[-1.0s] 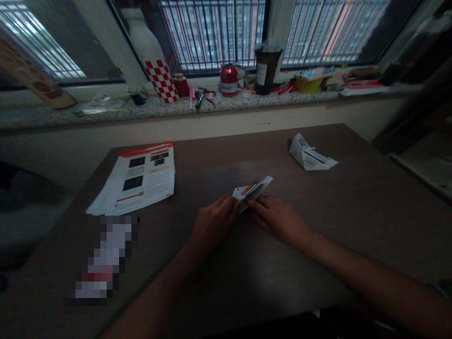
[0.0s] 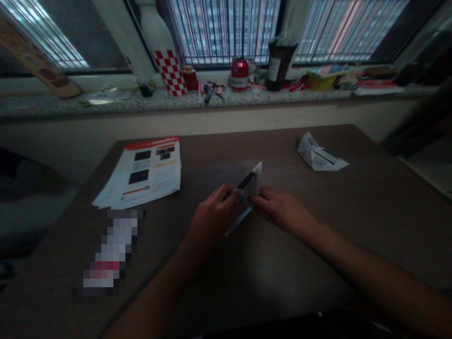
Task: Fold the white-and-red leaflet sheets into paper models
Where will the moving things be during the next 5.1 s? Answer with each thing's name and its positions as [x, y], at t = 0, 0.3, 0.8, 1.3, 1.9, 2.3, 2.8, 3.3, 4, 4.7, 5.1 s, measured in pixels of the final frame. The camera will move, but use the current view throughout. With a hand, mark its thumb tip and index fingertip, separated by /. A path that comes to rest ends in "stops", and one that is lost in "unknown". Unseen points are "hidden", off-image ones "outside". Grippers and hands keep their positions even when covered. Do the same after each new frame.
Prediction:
small folded white-and-red leaflet: [245, 195] [245, 198] [246, 196] [245, 199] [246, 201] [248, 201] [250, 205] [251, 207] [252, 209] [257, 213] [254, 217]
left hand: [234, 202]/[240, 200] [231, 201]/[238, 198] [237, 201]/[246, 196] [233, 200]/[241, 195] [232, 200]/[239, 196] [231, 199]/[234, 194] [232, 201]/[236, 197] [230, 209]/[240, 202] [235, 219]/[248, 207] [245, 206]/[251, 200] [239, 201]/[239, 198]
right hand: [255, 207]/[252, 205] [259, 208]/[254, 205] [260, 207]/[251, 203] [261, 204]/[254, 204] [263, 201]/[256, 199] [266, 201]/[255, 198] [267, 204]/[258, 201] [271, 201]/[261, 196] [274, 212]/[258, 205] [264, 207]/[259, 203] [262, 208]/[255, 200]

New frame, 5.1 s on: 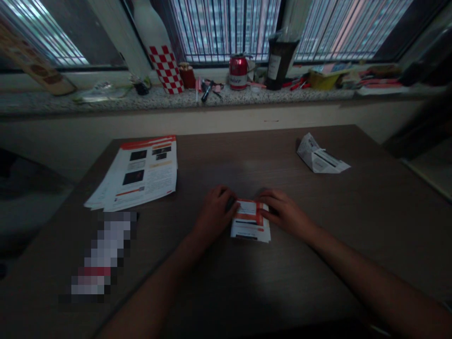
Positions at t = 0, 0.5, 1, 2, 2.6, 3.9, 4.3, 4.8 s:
small folded white-and-red leaflet: [251, 221] [251, 221] [251, 222] [251, 229] [254, 234] [243, 211] [248, 213] [251, 216]
left hand: [236, 204]/[236, 200] [236, 203]/[235, 200] [236, 202]/[234, 205] [242, 207]/[241, 211] [245, 210]/[244, 215] [230, 200]/[227, 204] [234, 211]/[249, 205] [247, 220]/[249, 206]
right hand: [260, 211]/[253, 203] [261, 208]/[260, 204] [261, 207]/[259, 203] [259, 207]/[255, 207] [257, 209]/[255, 215] [258, 220]/[251, 206] [261, 208]/[255, 197] [256, 214]/[254, 196]

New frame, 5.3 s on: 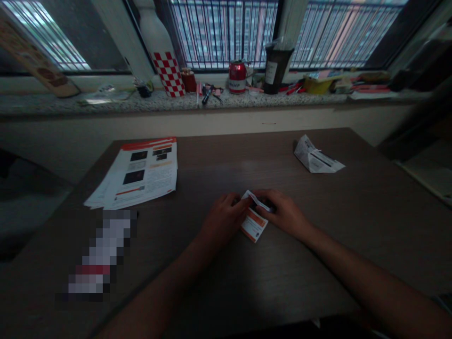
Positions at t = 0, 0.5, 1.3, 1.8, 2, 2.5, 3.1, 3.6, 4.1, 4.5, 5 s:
small folded white-and-red leaflet: [254, 218] [255, 218] [251, 212] [252, 211] [254, 212] [253, 211] [251, 209] [246, 208] [246, 208] [244, 207] [240, 202]
left hand: [245, 209]/[251, 201] [247, 213]/[252, 201] [241, 215]/[247, 201] [253, 226]/[252, 202] [253, 227]/[253, 203] [251, 226]/[254, 205] [253, 228]/[254, 205] [254, 248]/[260, 224] [244, 236]/[249, 216] [242, 232]/[246, 207] [235, 223]/[242, 214]
right hand: [258, 208]/[252, 195] [261, 203]/[254, 193] [264, 209]/[250, 197] [264, 216]/[253, 197] [271, 237]/[261, 207] [274, 247]/[263, 215] [269, 253]/[259, 219] [265, 246]/[257, 218] [269, 248]/[255, 223] [267, 220]/[254, 206] [258, 223]/[252, 209]

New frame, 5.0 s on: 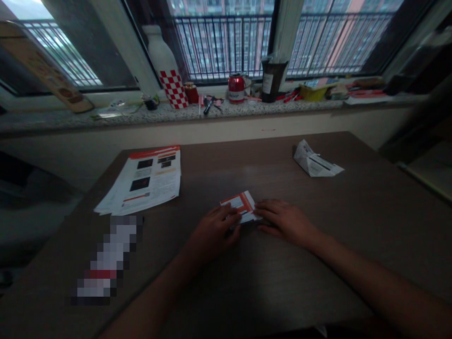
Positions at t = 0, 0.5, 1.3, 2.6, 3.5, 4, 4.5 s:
small folded white-and-red leaflet: [241, 207] [243, 207] [244, 215] [250, 216] [249, 214] stops
left hand: [237, 227]/[244, 219] [233, 222]/[239, 212] [232, 217]/[227, 194] [234, 219]/[237, 211] [231, 209]/[234, 210] stops
right hand: [260, 228]/[253, 214] [265, 214]/[257, 212] [257, 219]/[253, 204] [267, 224]/[252, 213] [252, 238]/[237, 221] [249, 242]/[237, 220] [245, 242]/[234, 219]

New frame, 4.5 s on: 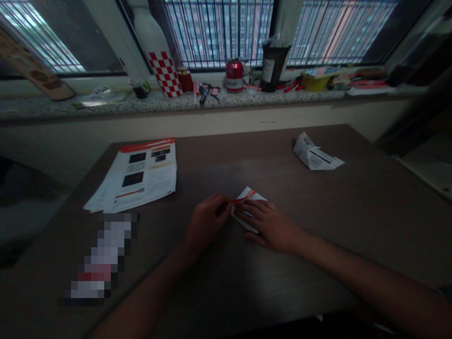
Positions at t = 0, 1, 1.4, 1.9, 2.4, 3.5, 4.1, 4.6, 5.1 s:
left hand: [230, 205]/[233, 206] [231, 207]/[234, 208] [235, 225]/[244, 219] [245, 244]/[259, 226] [244, 245]/[258, 225] [244, 245]/[257, 223] [243, 241]/[256, 222] [242, 241]/[255, 219] [236, 219]/[240, 214]
right hand: [245, 237]/[233, 214] [248, 237]/[236, 215] [265, 224]/[254, 218] [272, 214]/[260, 204] [250, 207]/[238, 190] [249, 208]/[243, 183] [260, 210]/[250, 195] [262, 222]/[253, 211] [260, 219]/[251, 216]

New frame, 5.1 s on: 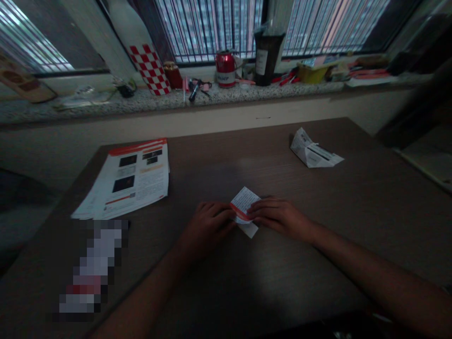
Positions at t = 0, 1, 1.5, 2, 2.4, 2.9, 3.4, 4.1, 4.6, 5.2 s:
small folded white-and-red leaflet: [246, 210] [248, 212] [247, 211] [248, 213] [249, 217] [246, 225] [246, 227] [248, 221] stops
left hand: [232, 223]/[236, 217] [231, 205]/[228, 210] [230, 204]/[224, 209] [230, 204]/[224, 209] [236, 207]/[233, 206] [234, 209]/[233, 208] [236, 211]/[233, 211] [229, 203]/[232, 207] stops
right hand: [257, 222]/[247, 219] [248, 192]/[252, 197] [248, 191]/[247, 188] [246, 194]/[245, 188] [252, 198]/[258, 192] [253, 204]/[254, 205] [255, 206]/[255, 207] [260, 201]/[258, 203] [259, 201]/[259, 202] [254, 201]/[252, 200]

